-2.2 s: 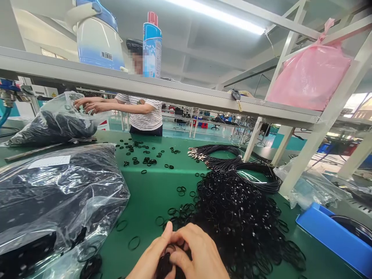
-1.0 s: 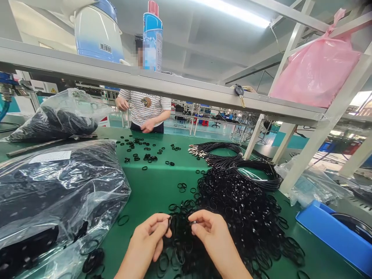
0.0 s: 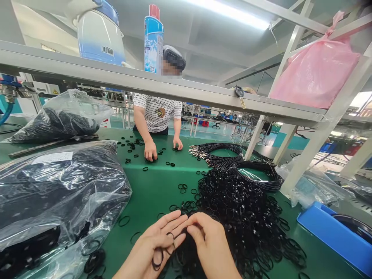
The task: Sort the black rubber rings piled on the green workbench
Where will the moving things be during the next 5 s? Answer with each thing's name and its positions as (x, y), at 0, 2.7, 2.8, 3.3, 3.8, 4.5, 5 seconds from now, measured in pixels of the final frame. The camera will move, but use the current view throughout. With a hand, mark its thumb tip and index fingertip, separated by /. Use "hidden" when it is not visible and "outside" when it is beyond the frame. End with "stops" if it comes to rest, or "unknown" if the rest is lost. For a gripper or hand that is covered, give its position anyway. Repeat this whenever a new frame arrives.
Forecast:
handful of black rubber rings: hidden hidden hidden hidden (150, 266) (159, 262) (157, 256)
left hand: (175, 240)/(180, 212) (165, 228)/(175, 218) (148, 224)/(159, 217) outside/(116, 274) (165, 224)/(162, 243) (175, 236)/(176, 239) (169, 226)/(176, 237)
right hand: (193, 228)/(184, 234) outside (179, 255)/(169, 260) (157, 273)/outside (160, 265)/(160, 229) (184, 232)/(180, 225) (193, 231)/(180, 222)

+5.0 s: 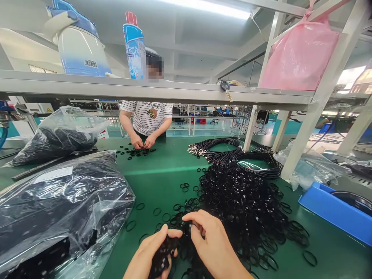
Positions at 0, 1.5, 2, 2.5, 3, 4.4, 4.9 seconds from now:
handful of black rubber rings: (163, 254) (162, 263) (157, 261) (158, 264) (157, 260) (163, 273) (162, 268)
left hand: (172, 225)/(181, 234) (171, 221)/(180, 225) (176, 228)/(167, 250) (180, 234)/(178, 236) (173, 226)/(172, 242) (180, 227)/(191, 242) (186, 239)/(181, 253)
right hand: (195, 227)/(182, 219) (173, 257)/(171, 257) (196, 226)/(187, 221) (194, 234)/(185, 231) (188, 230)/(189, 230) (188, 245)/(175, 254) (192, 238)/(184, 236)

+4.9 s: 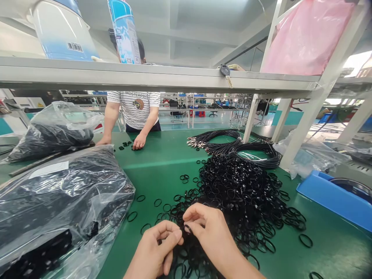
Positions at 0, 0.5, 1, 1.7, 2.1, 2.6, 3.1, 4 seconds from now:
handful of black rubber rings: (163, 256) (163, 257) (158, 253) (157, 255) (171, 239) (161, 246) (172, 240) (162, 243)
left hand: (186, 228)/(181, 241) (182, 224)/(178, 237) (176, 218)/(172, 230) (168, 212)/(180, 227) (175, 217)/(181, 216) (173, 214)/(166, 236) (182, 226)/(183, 228) (176, 218)/(176, 227)
right hand: (191, 226)/(184, 225) (189, 217)/(182, 215) (193, 234)/(184, 231) (192, 220)/(190, 226) (185, 239)/(175, 242) (195, 224)/(185, 218) (189, 228)/(181, 232) (187, 221)/(181, 214)

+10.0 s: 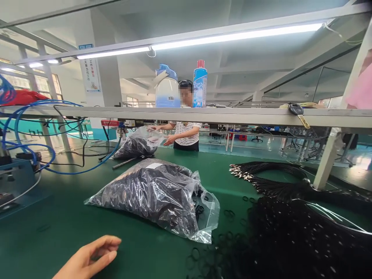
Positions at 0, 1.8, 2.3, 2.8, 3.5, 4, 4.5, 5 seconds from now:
large clear plastic bag of black rings: (156, 195) hidden (147, 177) (162, 155) (142, 168) (154, 161) (154, 166) (156, 170)

